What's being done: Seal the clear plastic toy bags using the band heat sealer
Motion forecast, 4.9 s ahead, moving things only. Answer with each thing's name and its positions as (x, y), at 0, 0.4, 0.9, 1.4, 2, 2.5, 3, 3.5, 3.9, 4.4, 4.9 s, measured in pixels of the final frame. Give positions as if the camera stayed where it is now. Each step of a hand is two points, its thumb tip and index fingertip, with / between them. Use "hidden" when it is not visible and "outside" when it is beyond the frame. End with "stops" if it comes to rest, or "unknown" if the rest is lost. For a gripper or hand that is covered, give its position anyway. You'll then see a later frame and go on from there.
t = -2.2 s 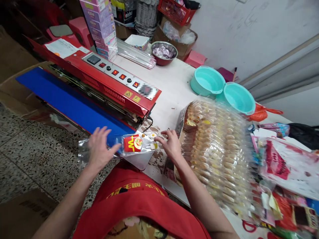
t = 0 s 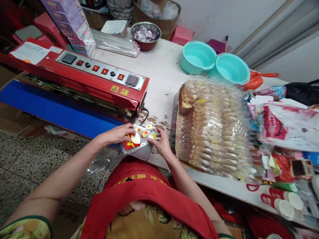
clear plastic bag with toy fries: (134, 138) (135, 139) (133, 146) (134, 147) (123, 156) (118, 135) (80, 122) (36, 106) (36, 106) hidden hidden
clear plastic bag with toy fries: hidden hidden hidden hidden hidden hidden (201, 93) (223, 102) (150, 148) (132, 142) (107, 130)
left hand: (132, 139)/(136, 137) (133, 138)/(133, 141) (142, 132)/(144, 134) (138, 147)/(137, 124) (134, 120)/(132, 122) (125, 120)/(122, 119) unknown
right hand: (148, 138)/(155, 128) (145, 137)/(155, 125) (147, 135)/(147, 129) (147, 132)/(147, 133) (141, 129)/(143, 128) (137, 113)/(141, 114) (202, 97)/(207, 97) (230, 93)/(228, 94) (163, 121)/(163, 120) (143, 119)/(147, 117) (169, 100)/(177, 94)

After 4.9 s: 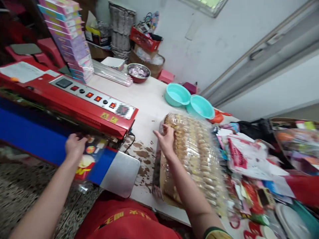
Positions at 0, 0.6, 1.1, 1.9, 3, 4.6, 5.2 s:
clear plastic bag with toy fries: (89, 158) (32, 137) (32, 137) hidden hidden hidden hidden
clear plastic bag with toy fries: (170, 123) (182, 133) (123, 178) (118, 167) (115, 168) (125, 169) (124, 171)
left hand: (92, 135)/(84, 133) (128, 157)/(125, 149) (111, 166)/(108, 159) unknown
right hand: (155, 130)/(162, 125) (196, 124)/(197, 124) (155, 148)/(151, 149) (141, 161)/(144, 159) (134, 165)/(132, 165) (138, 164)/(141, 152) (135, 166)/(138, 152)

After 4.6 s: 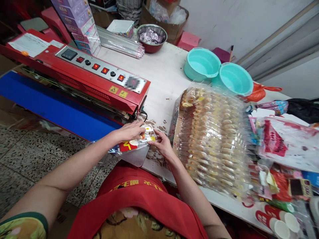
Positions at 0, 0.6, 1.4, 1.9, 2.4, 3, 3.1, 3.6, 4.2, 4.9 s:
clear plastic bag with toy fries: (134, 142) (132, 144) (127, 153) (121, 145) (101, 127) (47, 104) (47, 104) (47, 104) hidden hidden
clear plastic bag with toy fries: hidden hidden hidden hidden (210, 82) hidden hidden (139, 153) (120, 140) outside
left hand: (140, 135)/(143, 133) (146, 134)/(147, 134) (140, 126)/(138, 125) (131, 122)/(128, 121) (100, 112)/(90, 108) (135, 132)/(132, 129) (147, 131)/(144, 124) (145, 121)/(143, 121) (127, 121)/(123, 120) (110, 120)/(104, 116)
right hand: (149, 141)/(153, 129) (147, 143)/(149, 130) (147, 133)/(148, 133) (140, 124)/(144, 120) (176, 104)/(182, 99) (228, 87)/(228, 90) (237, 90)/(236, 91) (156, 128)/(158, 128) (136, 119)/(141, 118) (204, 94)/(204, 92)

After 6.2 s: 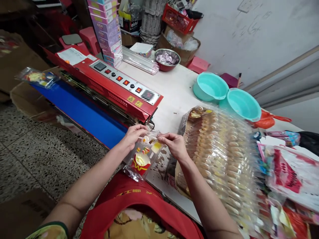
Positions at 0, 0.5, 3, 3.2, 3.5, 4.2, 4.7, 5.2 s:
clear plastic bag with toy fries: (143, 155) (142, 155) (6, 90) (6, 90) (6, 90) hidden hidden hidden
clear plastic bag with toy fries: hidden hidden hidden (172, 144) (143, 158) (138, 158) (137, 162) (138, 164)
left hand: (149, 129)/(148, 129) (145, 141)/(141, 132) (107, 158)/(108, 154) (119, 151)/(118, 147) (145, 155)/(143, 141) (140, 143)/(137, 132) (142, 139)/(141, 136) (143, 135)/(140, 137)

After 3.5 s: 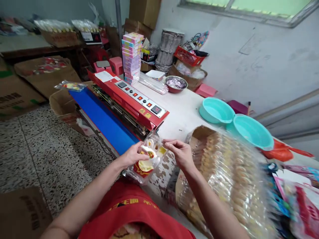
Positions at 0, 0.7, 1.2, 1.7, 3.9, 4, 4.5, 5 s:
clear plastic bag with toy fries: (147, 160) (142, 161) (141, 164) (141, 167) hidden hidden hidden hidden
cardboard tray of bagged toys: (219, 183) (219, 183) (219, 183) (219, 183) (219, 183) (224, 190) (216, 183) (213, 164)
left hand: (149, 158)/(148, 146) (146, 148)/(144, 139) (148, 144)/(147, 142) (149, 142)/(146, 143) (182, 181)/(179, 168) (185, 181)/(179, 166) (178, 170)/(181, 161) (191, 166)/(193, 157)
right hand: (165, 143)/(166, 145) (156, 147)/(158, 150) (155, 150)/(157, 152) (155, 150)/(157, 152) outside outside outside/(231, 229) outside

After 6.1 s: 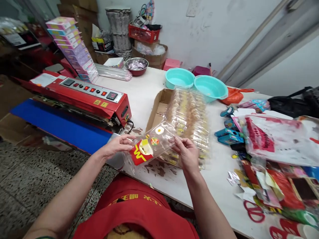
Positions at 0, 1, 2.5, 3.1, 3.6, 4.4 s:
clear plastic bag with toy fries: (148, 146) (101, 145) (106, 150) stops
left hand: (133, 147)/(135, 139) (84, 139)/(87, 139) (105, 158)/(106, 145) stops
right hand: (175, 138)/(177, 142) (120, 141)/(125, 147) (112, 149)/(112, 142) (124, 145)/(130, 145) (123, 146)/(125, 144) (109, 148)/(112, 149)

